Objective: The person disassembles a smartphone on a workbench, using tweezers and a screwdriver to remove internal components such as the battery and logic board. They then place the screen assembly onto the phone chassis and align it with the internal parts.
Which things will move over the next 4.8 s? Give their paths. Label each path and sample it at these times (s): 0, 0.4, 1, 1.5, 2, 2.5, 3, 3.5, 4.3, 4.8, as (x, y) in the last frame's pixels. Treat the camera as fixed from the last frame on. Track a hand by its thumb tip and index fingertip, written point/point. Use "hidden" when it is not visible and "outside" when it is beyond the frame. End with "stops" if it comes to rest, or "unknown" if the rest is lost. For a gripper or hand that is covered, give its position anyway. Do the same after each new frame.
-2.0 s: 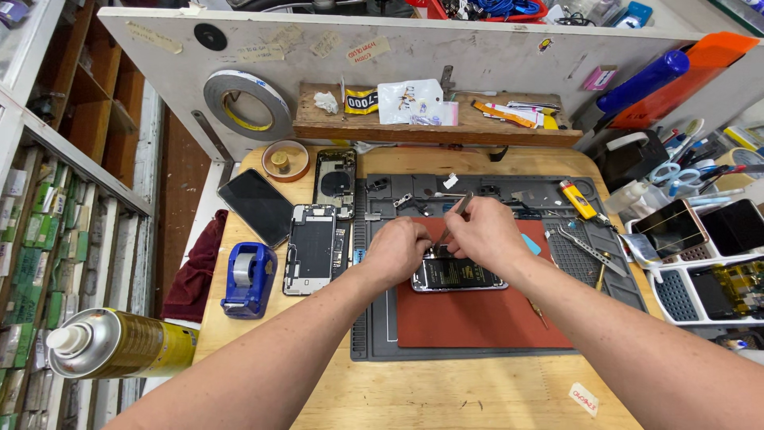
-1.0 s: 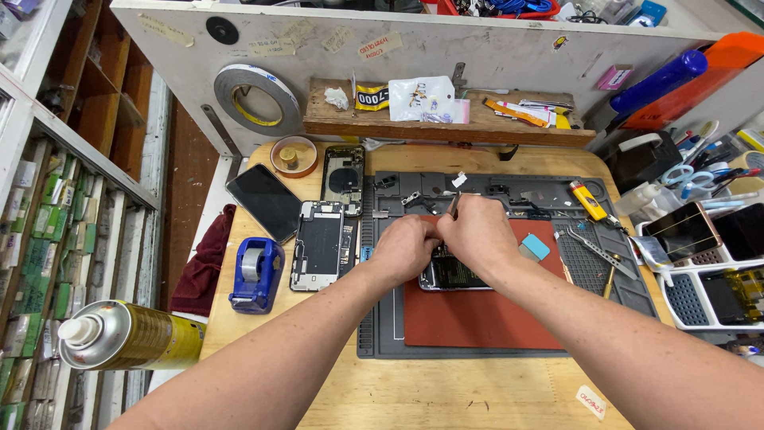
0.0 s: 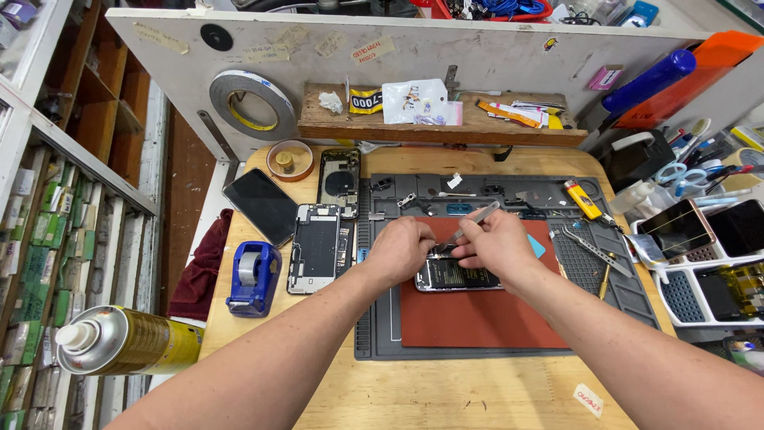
flat metal pry tool: (475, 221) (485, 231) (491, 235) (475, 230) (508, 246) (517, 261) (507, 263) (515, 271) (509, 274) (505, 268)
open phone chassis with battery: (461, 272) (465, 274) (466, 275) (452, 274) (472, 268) (485, 269) (495, 268) (512, 268) (524, 268) (526, 269)
left hand: (431, 243)/(431, 241) (430, 243)/(432, 242) (431, 242)/(431, 240) (431, 243)/(430, 241) (426, 254)/(425, 252) (425, 253)/(424, 254) (427, 255)/(425, 250) (434, 251)/(426, 249) (439, 258)/(437, 246) (430, 245)/(428, 242)
right hand: (464, 222)/(462, 223) (468, 230)/(464, 235) (470, 233)/(464, 241) (451, 235)/(453, 238) (479, 243)/(470, 247) (474, 261)/(463, 255) (475, 268)/(467, 259) (476, 273)/(464, 265) (462, 286)/(472, 283) (471, 281)/(473, 280)

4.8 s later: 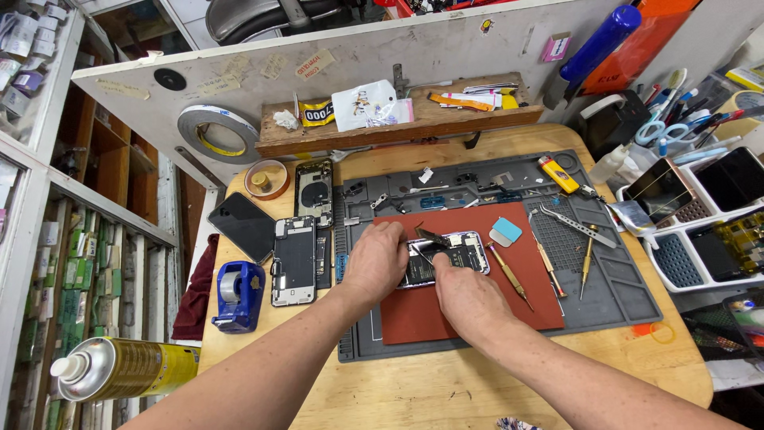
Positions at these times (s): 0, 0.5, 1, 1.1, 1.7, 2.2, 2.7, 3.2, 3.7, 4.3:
flat metal pry tool: (427, 260) (437, 262) (483, 269) (484, 269) (531, 259) stops
narrow phone logic board: (431, 236) (427, 242) (425, 244) (423, 241) (440, 217) (447, 207) (447, 218) (452, 217) (427, 244) (298, 272)
left hand: (401, 244)/(399, 241) (410, 255)/(409, 233) (413, 254)/(407, 239) (413, 253)/(405, 241) (426, 231)/(429, 240) (416, 216)/(423, 209) (406, 210)/(428, 212) (419, 224)/(429, 210) (426, 252)/(426, 248) (299, 281)/(300, 277)
right hand: (445, 275)/(448, 274) (449, 277)/(458, 276) (496, 281)/(503, 282) (497, 281)/(503, 282) (486, 196)/(475, 210) (481, 211)/(472, 204) (473, 230)/(466, 220) (477, 230)/(468, 224) (443, 256)/(440, 253) (455, 266)/(448, 260)

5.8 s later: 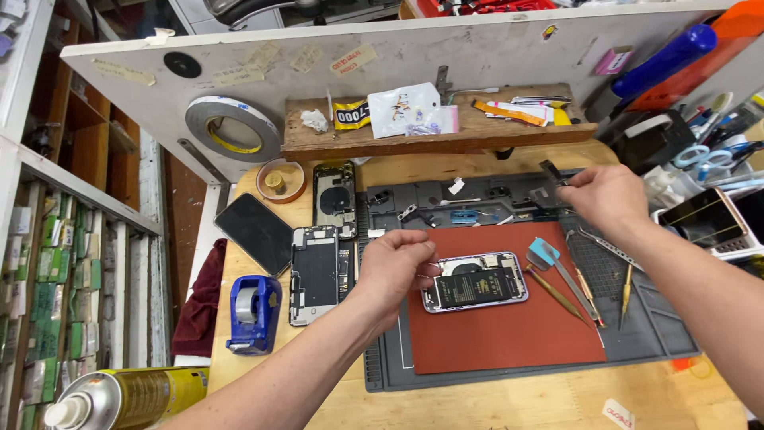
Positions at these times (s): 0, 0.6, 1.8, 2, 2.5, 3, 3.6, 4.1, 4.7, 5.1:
narrow phone logic board: (344, 269) hidden (335, 267) (339, 269) (337, 260) (389, 265) (540, 249) (476, 258) (465, 264) (465, 262)
phone screen assembly with metal backing: (315, 275) (315, 275) (304, 263) (308, 264) (299, 274) (312, 272) stops
left hand: (429, 246)/(425, 240) (366, 242)/(367, 234) (327, 301)/(281, 235) (321, 297)/(289, 237) (327, 259)/(326, 237) (380, 259)/(372, 241) (446, 293)/(438, 277) (433, 282)/(415, 252) (434, 295)/(413, 251) (434, 290)/(410, 247)
right hand: (557, 192)/(571, 189) (539, 179)/(552, 175) (343, 290)/(351, 253) (343, 291)/(355, 256) (343, 296)/(343, 251) (407, 289)/(414, 252) (545, 264)/(549, 245) (487, 263)/(482, 246) (478, 270)/(474, 255) (477, 269)/(476, 253)

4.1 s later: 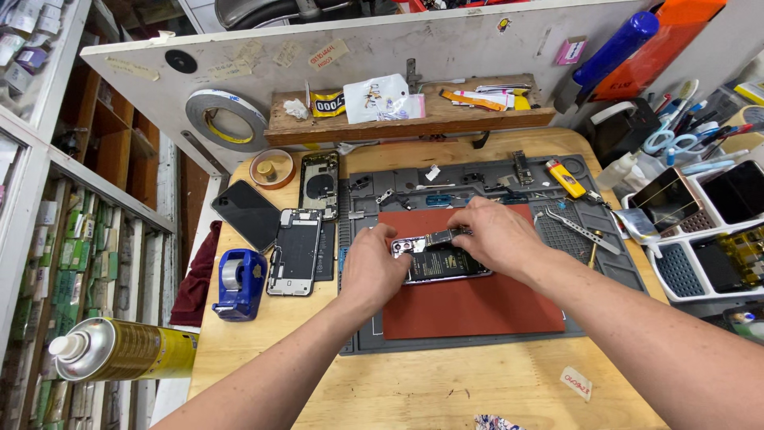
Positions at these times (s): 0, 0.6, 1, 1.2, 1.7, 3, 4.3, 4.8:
narrow phone logic board: (444, 236) (434, 243) (435, 241) (428, 225) (419, 220) (429, 246) stops
left hand: (406, 260)/(391, 234) (406, 271)/(388, 232) (406, 267)/(386, 228) (419, 236)/(416, 235) (415, 224)/(420, 230) (423, 249)/(426, 254) (411, 276)/(387, 249) (411, 277)/(391, 253)
right hand: (457, 243)/(454, 228) (450, 250)/(448, 237) (448, 249)/(448, 234) (438, 239)/(439, 223) (443, 238)/(441, 187) (442, 256)/(441, 241) (453, 246)/(451, 235) (451, 245)/(449, 233)

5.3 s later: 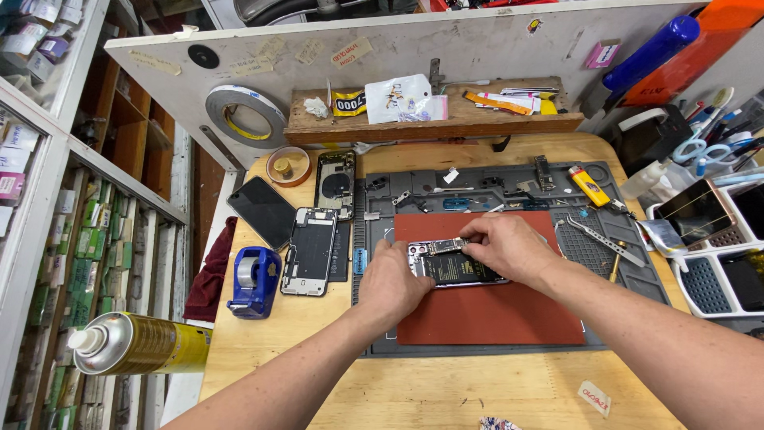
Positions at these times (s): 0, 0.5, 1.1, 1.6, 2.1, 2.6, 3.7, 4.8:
narrow phone logic board: (443, 246) (454, 244) (466, 243) (463, 240) (462, 240) (471, 241) stops
curved metal tweezers: (606, 242) (606, 242) (606, 242) (627, 236) (604, 243) (522, 261) (526, 253) (527, 257)
left hand: (432, 286)/(407, 255) (442, 256)/(435, 226) (455, 251)/(448, 243) (455, 246)/(450, 240) (453, 246)/(451, 239) (449, 250)/(452, 241) stops
right hand: (467, 249)/(465, 235) (472, 251)/(466, 228) (578, 241)/(580, 232) (594, 251)/(602, 233) (562, 248)/(561, 240) (499, 258)/(492, 250) (501, 267)/(500, 256) (506, 253)/(500, 248)

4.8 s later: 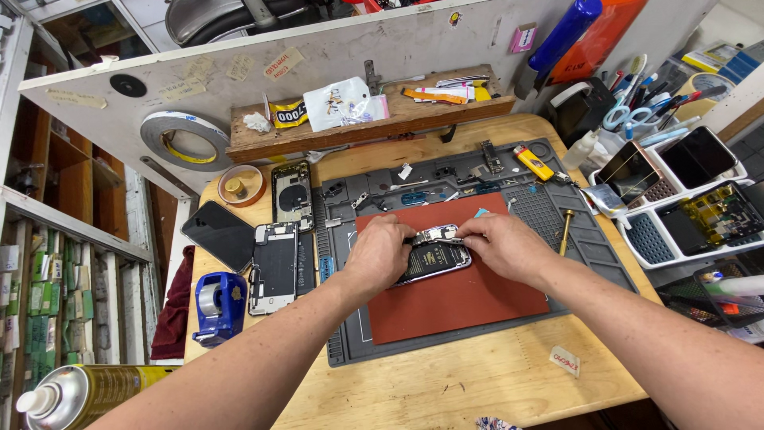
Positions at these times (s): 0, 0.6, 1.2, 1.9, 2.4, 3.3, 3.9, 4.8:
right hand: (465, 240)/(459, 237) (463, 247)/(455, 239) (466, 241)/(460, 236) (468, 256)/(465, 243) (463, 254)/(462, 243) (450, 247)/(450, 240) (454, 250)/(455, 242) (452, 254)/(453, 247)

